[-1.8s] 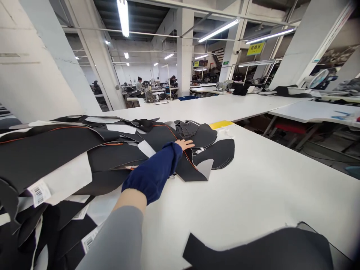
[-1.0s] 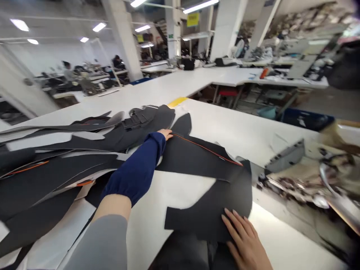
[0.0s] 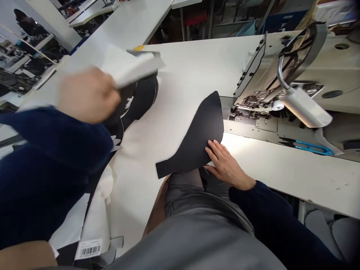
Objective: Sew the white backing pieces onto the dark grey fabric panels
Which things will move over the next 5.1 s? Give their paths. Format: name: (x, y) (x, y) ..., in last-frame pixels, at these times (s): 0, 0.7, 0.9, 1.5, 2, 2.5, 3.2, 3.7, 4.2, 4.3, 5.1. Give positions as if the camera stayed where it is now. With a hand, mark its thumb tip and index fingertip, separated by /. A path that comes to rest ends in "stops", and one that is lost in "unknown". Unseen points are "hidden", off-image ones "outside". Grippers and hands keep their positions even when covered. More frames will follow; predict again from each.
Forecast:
curved dark grey fabric panel: (198, 140) (198, 138) (213, 126) (212, 139) (223, 136) (222, 142) hidden hidden hidden hidden hidden
orange-piped panel with white backing: (129, 66) (163, 121) (187, 135) (189, 139) (197, 141) (199, 151) (201, 149) (211, 148) (211, 148) (212, 149) (205, 130)
left hand: (112, 92)/(112, 92) (182, 125)/(183, 113) (196, 124)/(197, 112) (212, 124)/(208, 116) (217, 124)/(218, 118) (217, 130)/(218, 123) (220, 126)/(220, 118) (230, 125)/(230, 118) (229, 138)/(230, 127) (227, 140)/(229, 129) (225, 151)/(229, 142)
right hand: (206, 164)/(205, 149) (204, 164)/(203, 148) (202, 165)/(199, 155) (199, 174)/(197, 165) (202, 167)/(196, 164) (202, 169)/(196, 167) (207, 170)/(200, 171) (214, 166)/(211, 171) (209, 174)/(203, 169) (207, 177)/(201, 172) (205, 178)/(200, 174)

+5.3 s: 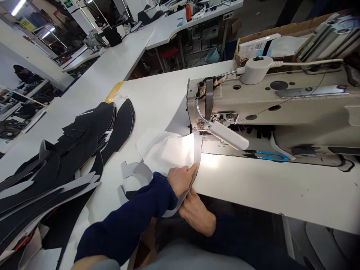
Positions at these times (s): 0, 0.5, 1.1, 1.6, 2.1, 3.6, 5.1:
curved dark grey fabric panel: (192, 182) hidden hidden hidden (199, 151) (197, 147) (183, 165)
orange-piped panel with white backing: (173, 152) (174, 144) (173, 134) (176, 133) (174, 128) (173, 123) (171, 120)
left hand: (191, 176)/(195, 165) (195, 162)/(200, 152) (195, 150)/(199, 141) (194, 154)/(198, 146) (194, 146)/(199, 141) (195, 146)/(198, 141) (189, 142)/(197, 142)
right hand: (179, 203)/(175, 197) (183, 191)/(177, 183) (172, 196)/(172, 181) (173, 192)/(179, 179) (178, 183)/(183, 166) (180, 173)/(186, 157) (187, 167)/(191, 153)

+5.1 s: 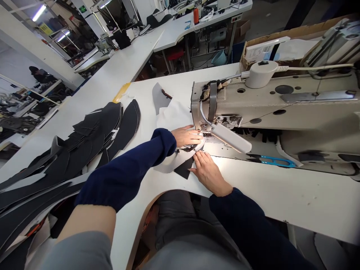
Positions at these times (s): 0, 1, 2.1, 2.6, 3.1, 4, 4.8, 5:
curved dark grey fabric panel: (186, 167) (194, 167) (191, 164) hidden hidden (200, 146) stops
left hand: (192, 143)/(200, 144) (198, 147)/(202, 142) (199, 145)/(201, 140) (200, 142)/(197, 146) (199, 139)/(197, 143) (198, 140)/(199, 138) (199, 138)/(198, 138) (199, 136)/(198, 137)
right hand: (190, 168)/(194, 154) (196, 166)/(199, 153) (192, 169)/(194, 157) (188, 171)/(188, 162) (187, 167)/(188, 158) (187, 166)/(189, 156) (186, 165)/(190, 153) (186, 165)/(191, 152)

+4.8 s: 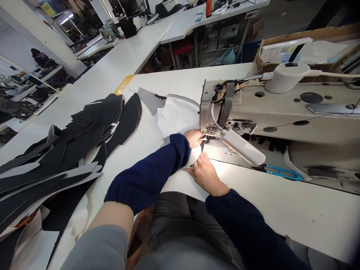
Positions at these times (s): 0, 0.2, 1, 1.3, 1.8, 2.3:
orange-piped panel with white backing: (179, 120) (180, 119) (176, 118) (174, 118) (159, 138) (89, 171)
left hand: (202, 139)/(200, 140) (202, 138)/(201, 138) (202, 137)/(202, 136) (200, 138)/(203, 137) (169, 160)/(171, 157) (93, 176)/(77, 154)
right hand: (187, 167)/(192, 155) (187, 167)/(192, 154) (187, 167)/(191, 159) (187, 168)/(189, 159) (181, 171)/(182, 156) (111, 160)/(67, 158)

